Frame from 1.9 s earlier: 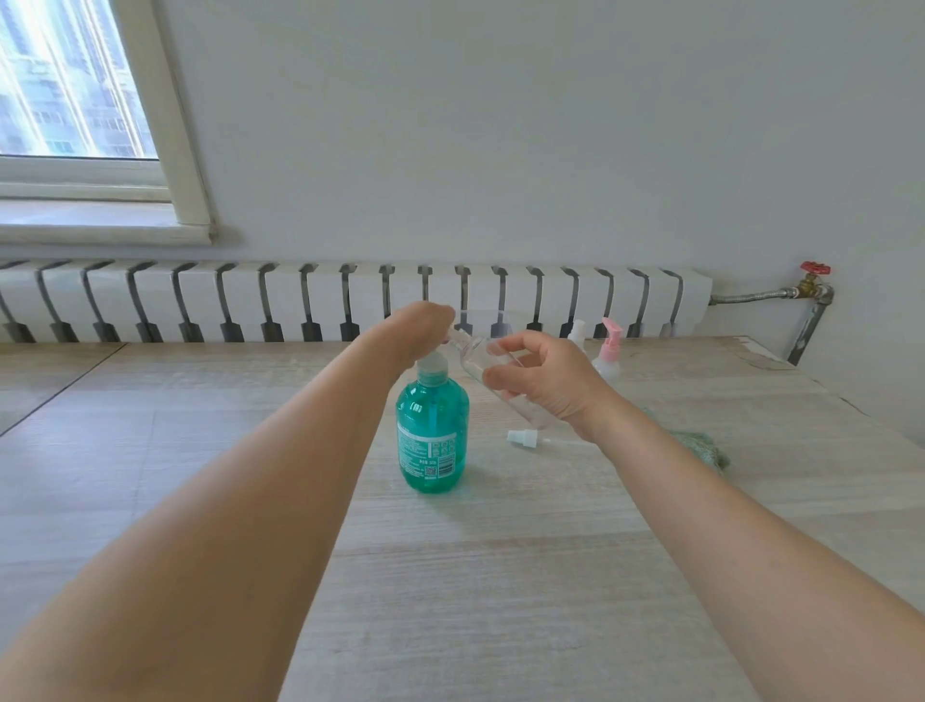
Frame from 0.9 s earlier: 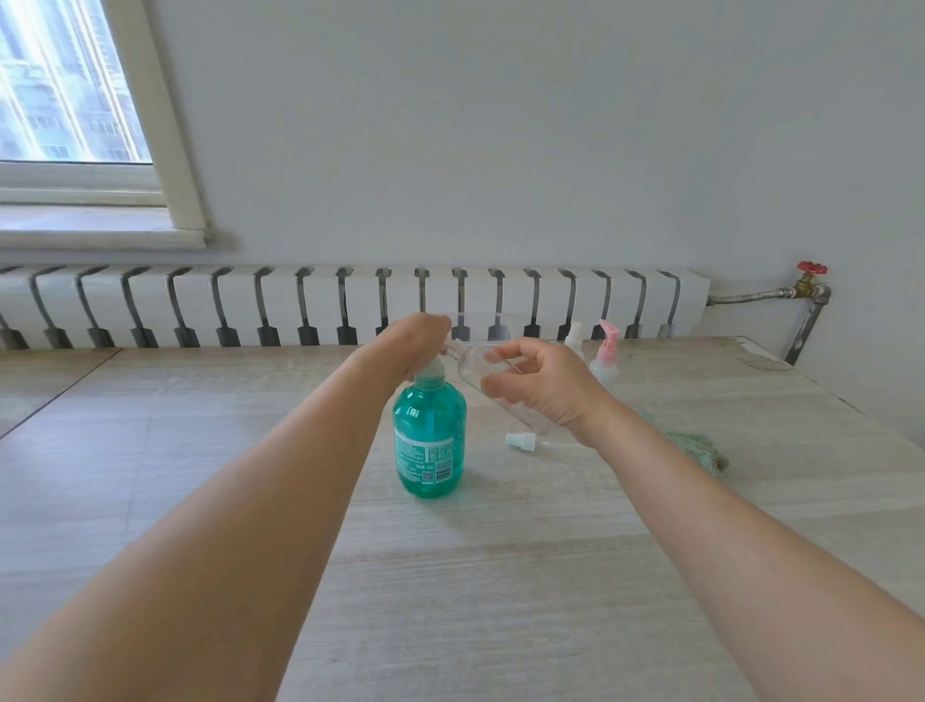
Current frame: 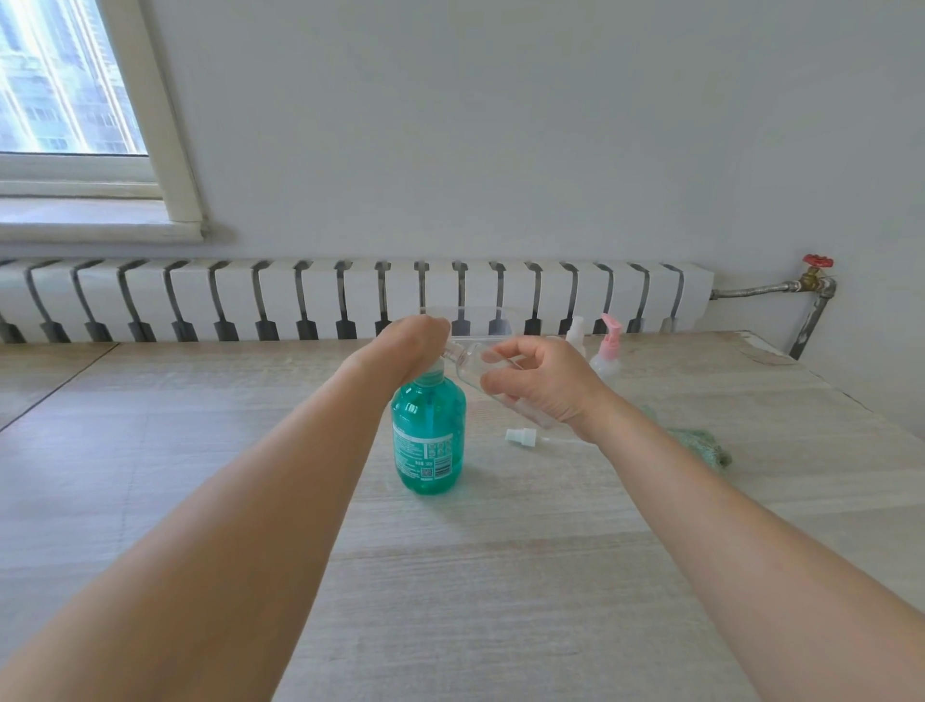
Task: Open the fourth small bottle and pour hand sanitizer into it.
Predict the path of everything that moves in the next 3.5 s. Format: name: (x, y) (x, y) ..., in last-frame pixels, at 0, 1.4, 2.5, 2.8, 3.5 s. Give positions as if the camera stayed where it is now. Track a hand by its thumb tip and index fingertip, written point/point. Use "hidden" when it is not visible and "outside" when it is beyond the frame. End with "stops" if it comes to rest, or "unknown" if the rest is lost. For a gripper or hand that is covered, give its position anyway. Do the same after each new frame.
left hand: (440, 339)/(433, 326) (442, 321)/(432, 341) (451, 337)/(447, 339) (442, 318)/(442, 338) (439, 342)/(435, 326)

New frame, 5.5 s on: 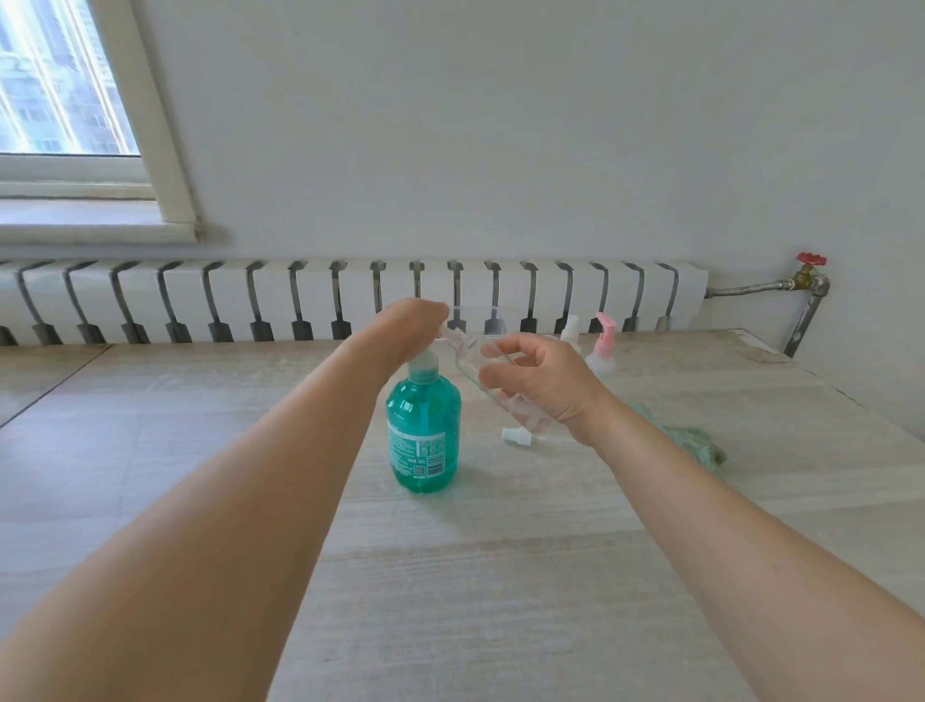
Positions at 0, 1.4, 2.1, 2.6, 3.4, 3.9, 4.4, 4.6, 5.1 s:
left hand: (439, 305)/(436, 318) (438, 307)/(434, 324) (431, 347)/(439, 333) (440, 304)/(434, 324) (433, 330)/(440, 339) (440, 306)/(435, 325) (437, 335)/(450, 335) (437, 335)/(449, 340) (442, 307)/(433, 322)

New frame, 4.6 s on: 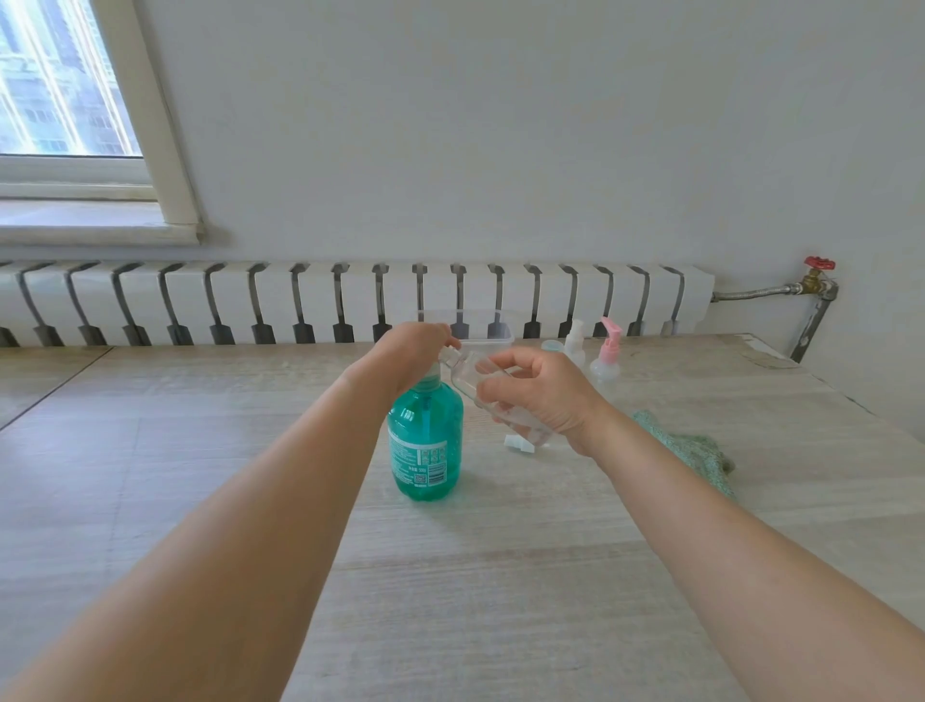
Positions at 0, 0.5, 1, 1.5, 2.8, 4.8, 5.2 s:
left hand: (440, 340)/(452, 345) (445, 311)/(436, 327) (435, 367)/(440, 337) (445, 310)/(437, 329) (447, 301)/(430, 324) unknown

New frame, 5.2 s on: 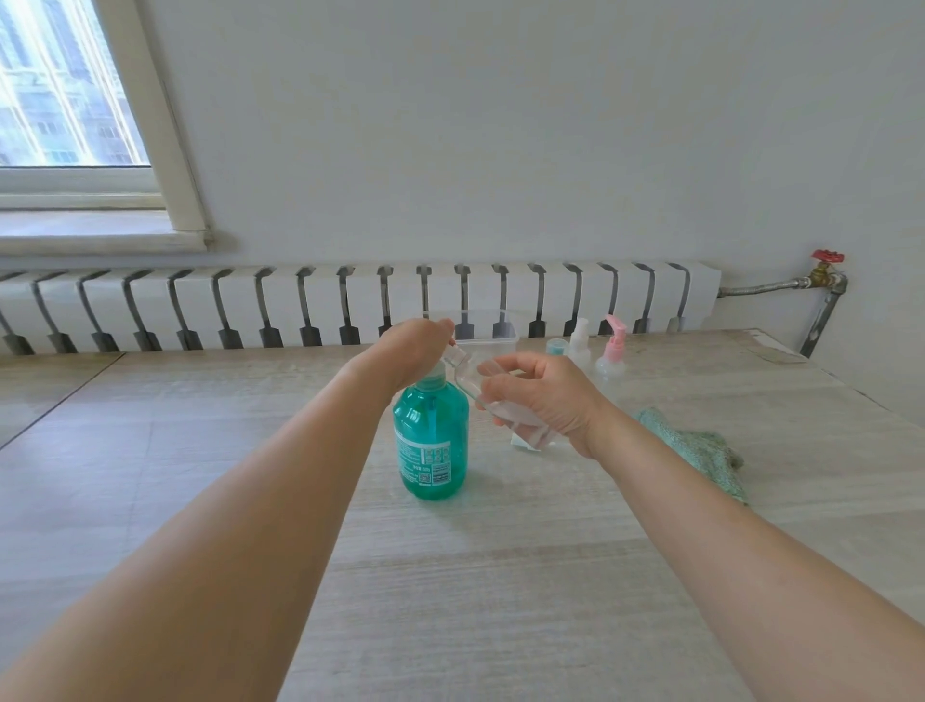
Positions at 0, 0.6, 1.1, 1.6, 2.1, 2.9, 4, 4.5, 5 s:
left hand: (449, 325)/(447, 343) (446, 318)/(451, 337) (441, 346)/(447, 341) (448, 298)/(434, 322) (446, 320)/(452, 341) (449, 307)/(438, 329) (445, 363)/(444, 324) (450, 310)/(443, 331) (434, 339)/(436, 339)

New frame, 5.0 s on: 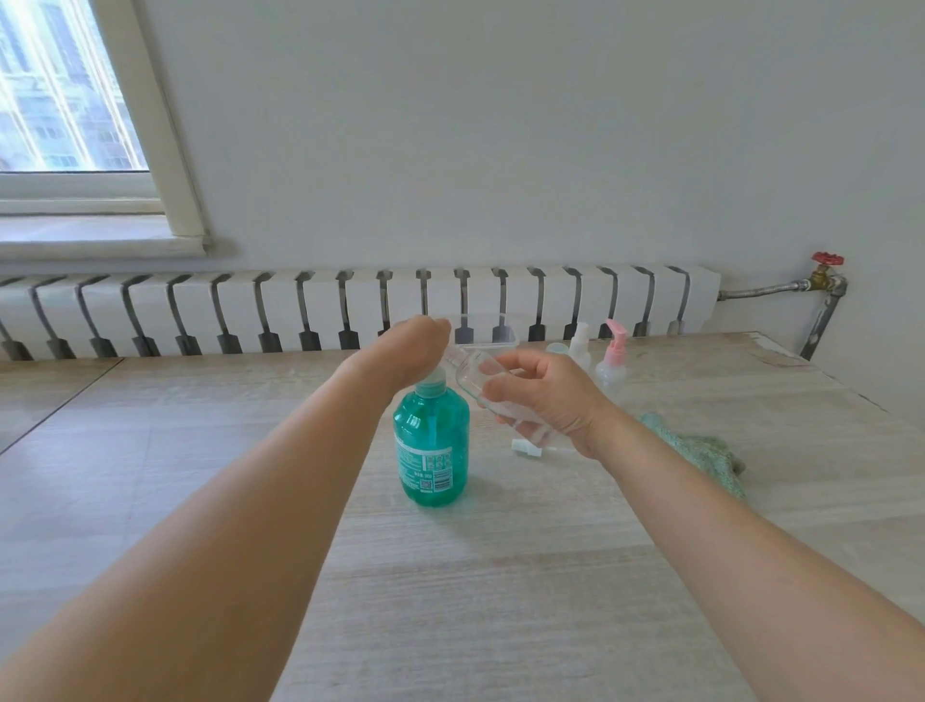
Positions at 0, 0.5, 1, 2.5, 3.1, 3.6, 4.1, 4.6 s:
left hand: (434, 344)/(436, 344) (438, 327)/(425, 348) (440, 325)/(434, 346) (437, 337)/(436, 364) (451, 316)/(436, 347) (444, 329)/(439, 358) (442, 352)/(434, 340) (449, 315)/(437, 351)

